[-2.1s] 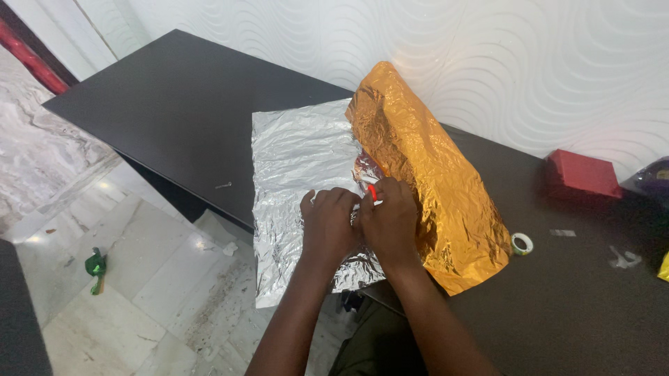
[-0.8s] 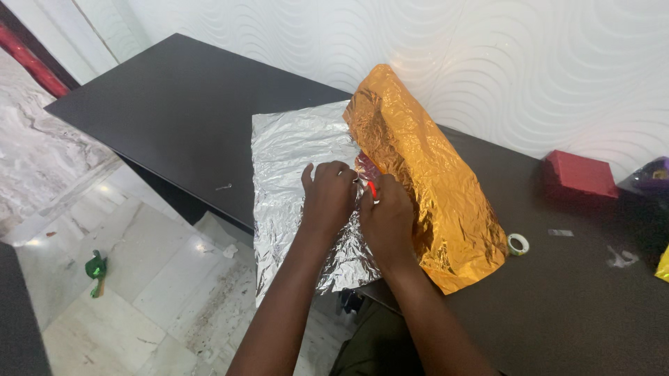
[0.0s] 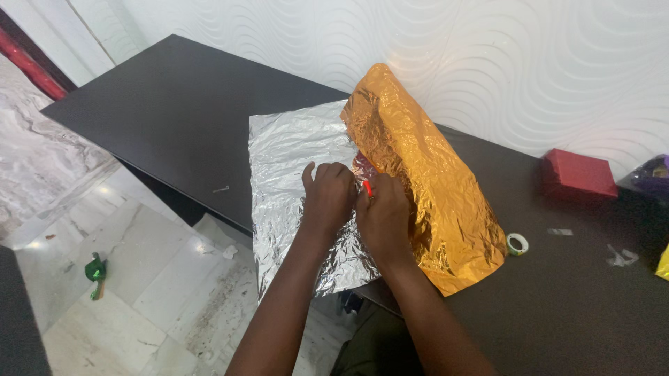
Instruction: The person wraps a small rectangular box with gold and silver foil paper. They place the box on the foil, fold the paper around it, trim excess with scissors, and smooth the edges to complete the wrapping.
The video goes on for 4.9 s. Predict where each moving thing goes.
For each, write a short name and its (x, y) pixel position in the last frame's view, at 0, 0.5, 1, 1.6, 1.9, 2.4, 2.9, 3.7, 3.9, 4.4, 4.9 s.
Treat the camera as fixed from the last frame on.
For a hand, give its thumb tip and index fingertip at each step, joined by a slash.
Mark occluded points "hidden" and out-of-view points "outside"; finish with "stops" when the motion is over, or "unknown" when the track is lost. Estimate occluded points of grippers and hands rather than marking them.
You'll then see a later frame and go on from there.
red-handled scissors: (367, 187) (365, 184) (361, 173) (359, 164) (357, 160) (353, 150) (350, 142) (339, 129) (336, 124) (323, 106) (301, 37)
gold and silver foil sheet: (406, 178) (408, 178) (406, 175) (407, 176) (406, 173) (403, 169) (403, 165) (397, 155) (397, 153) (394, 147) (397, 148)
left hand: (352, 183)/(351, 183) (353, 183)/(353, 183) (355, 180)/(352, 182) (352, 185)/(352, 180) (349, 188)/(350, 181) (347, 190)/(348, 180) (349, 190)/(347, 182) (347, 193)/(348, 185) (350, 197)/(350, 186) (345, 197)/(347, 189) (341, 185)/(333, 170)
right hand: (365, 187)/(371, 181) (362, 186)/(369, 179) (359, 175)/(366, 167) (357, 167)/(363, 159) (355, 162)/(362, 157) (351, 153)/(357, 149) (349, 146)/(354, 141) (339, 132)/(346, 126) (335, 129)/(341, 121) (323, 110)/(329, 106) (307, 34)/(314, 35)

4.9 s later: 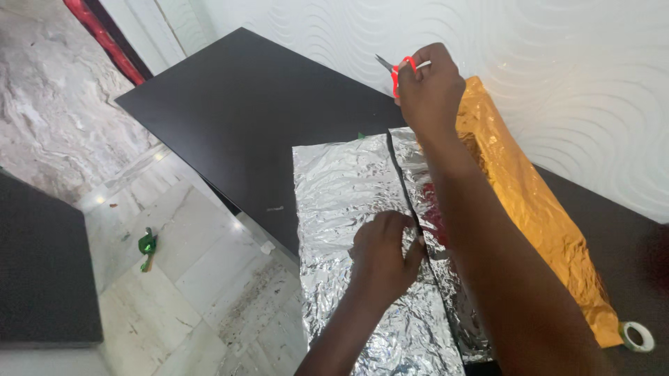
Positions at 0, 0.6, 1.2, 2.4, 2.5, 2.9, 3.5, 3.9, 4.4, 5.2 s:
red-handled scissors: (399, 72) (520, 123) outside outside stops
gold and silver foil sheet: (512, 214) (512, 214) (548, 269) (600, 260) (590, 259) (577, 257) (558, 250) (578, 271) (609, 300) (592, 304)
silver foil strip: (355, 251) (331, 197) (333, 206) stops
red and white box: hidden hidden hidden hidden hidden hidden hidden (514, 239) (529, 214) (532, 224)
left hand: (417, 244)/(409, 223) (390, 191)/(379, 163) (462, 213)/(435, 210) (498, 228)/(493, 240) (496, 232)/(491, 242) (500, 239)/(492, 250) (478, 248)/(445, 231) (479, 243)/(459, 222) (520, 225)/(486, 217) (514, 233)/(499, 230)
right hand: (404, 66)/(412, 67) (528, 113)/(535, 114) outside (659, 352)/outside (654, 342)/outside (658, 324)/outside (560, 268)/(577, 226) (562, 267)/(603, 236) (599, 245)/(576, 259) (634, 336)/(639, 328)

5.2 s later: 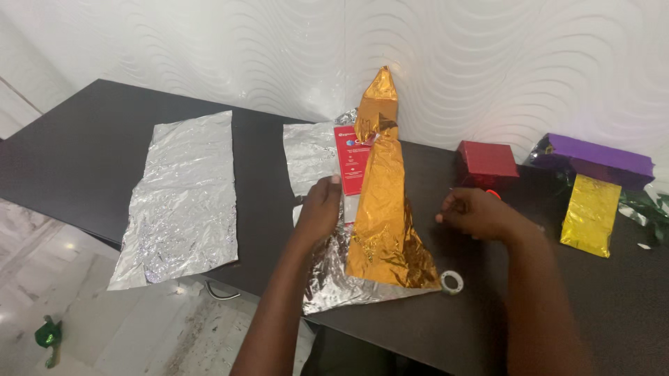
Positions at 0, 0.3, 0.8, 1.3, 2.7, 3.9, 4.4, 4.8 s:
gold and silver foil sheet: (374, 204) (362, 203) (352, 200) (346, 196) (333, 213) (364, 234) (409, 160) (393, 160)
red and white box: (351, 167) (340, 166) (337, 160) (330, 152) (386, 205) (387, 216) (384, 185) (385, 188)
small tape roll: (451, 282) (451, 282) (412, 287) (468, 236) hidden hidden hidden hidden
left hand: (336, 177)/(337, 181) (315, 167)/(326, 175) (311, 170)/(318, 171) (311, 167)/(318, 168) (344, 156)/(330, 137) (320, 116)/(314, 110) (440, 102)/(430, 72) (350, 113)/(353, 82)
right hand: (438, 223)/(445, 218) (430, 284)/(431, 260) (416, 288)/(416, 274) (472, 233)/(473, 216) (426, 185)/(440, 180) (404, 248)/(387, 218) (394, 226)/(391, 189) (400, 229)/(427, 155)

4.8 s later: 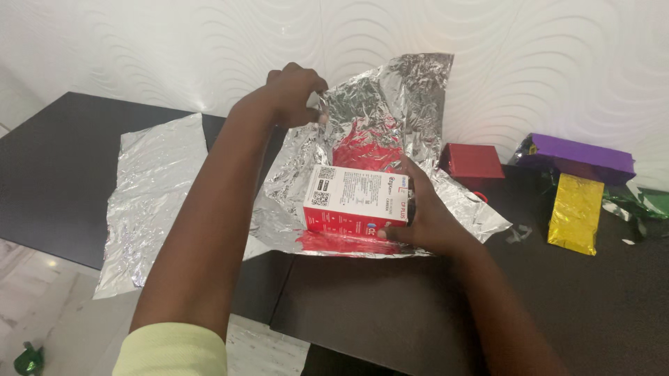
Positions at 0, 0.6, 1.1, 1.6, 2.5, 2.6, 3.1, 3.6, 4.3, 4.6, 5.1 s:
gold and silver foil sheet: (371, 167) (366, 173) (365, 205) (357, 193) (355, 190) (354, 189) (343, 187) stops
red and white box: (358, 202) (345, 191) (343, 193) (357, 201) (317, 193) stops
left hand: (325, 122)/(326, 90) (349, 111)/(342, 94) (339, 209)/(344, 146) (343, 197)/(347, 191) (314, 197)/(319, 181) (312, 196)/(318, 179) (314, 196)/(318, 177) (231, 166)/(235, 152) (242, 171)/(205, 143) (244, 160)/(235, 137) (227, 149)/(224, 150)
right hand: (381, 237)/(404, 161) (376, 219)/(401, 165) (391, 233)/(403, 194) (389, 200)/(391, 182) (421, 180)/(425, 184) (405, 192)/(418, 181) (347, 187)/(343, 174) (349, 189)/(341, 176) (354, 188)/(341, 176) (354, 190)/(340, 175) (347, 188)/(339, 174)

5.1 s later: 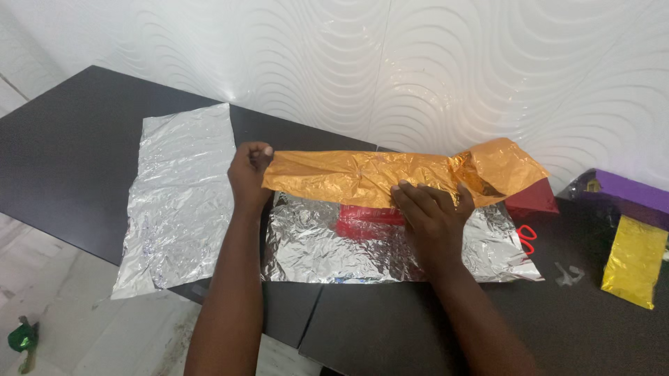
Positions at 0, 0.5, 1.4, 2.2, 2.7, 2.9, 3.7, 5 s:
gold and silver foil sheet: (387, 204) (391, 203) (400, 203) (394, 201) (397, 200) (399, 201) (390, 202) (389, 203)
left hand: (270, 148)/(267, 148) (368, 215)/(374, 175) (360, 207)/(365, 178) (356, 209)/(364, 181) (356, 207)/(362, 180) (357, 206)/(361, 179) (355, 198)/(364, 174) (345, 182)/(342, 178)
right hand: (400, 206)/(394, 190) (404, 209)/(394, 189) (552, 180)/(548, 156) (493, 173)/(523, 153) (484, 177)/(504, 165) (502, 179)/(536, 158) (401, 213)/(398, 192) (408, 206)/(403, 199)

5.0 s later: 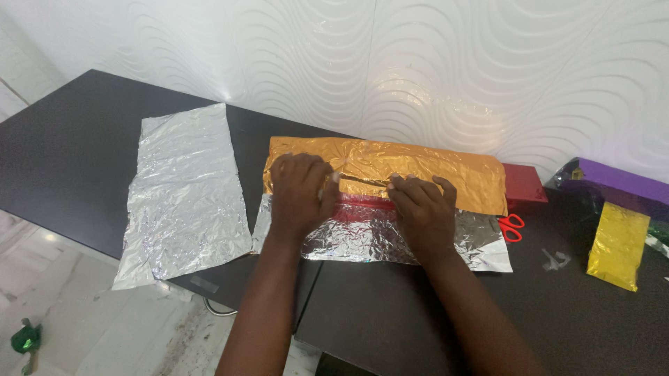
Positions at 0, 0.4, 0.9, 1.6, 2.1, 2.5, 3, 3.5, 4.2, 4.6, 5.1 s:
gold and silver foil sheet: (376, 193) (378, 191) (381, 190) (383, 187) (385, 182) (394, 181) (388, 180) (388, 177) stops
left hand: (334, 174)/(331, 169) (348, 184)/(344, 165) (349, 188)/(342, 170) (354, 197)/(352, 179) (383, 241)/(379, 238) (387, 184)/(383, 175) (383, 169)/(375, 163) (378, 160)/(375, 155) (388, 172)/(381, 164) (377, 167)/(378, 160) (371, 151)/(373, 147)
right hand: (395, 195)/(390, 189) (394, 197)/(390, 188) (404, 189)/(401, 178) (408, 185)/(406, 175) (411, 185)/(409, 175) (413, 186)/(407, 178) (409, 180)/(416, 171) (418, 173)/(414, 168) (417, 170)/(419, 167) (394, 186)/(401, 183) (381, 198)/(389, 173)

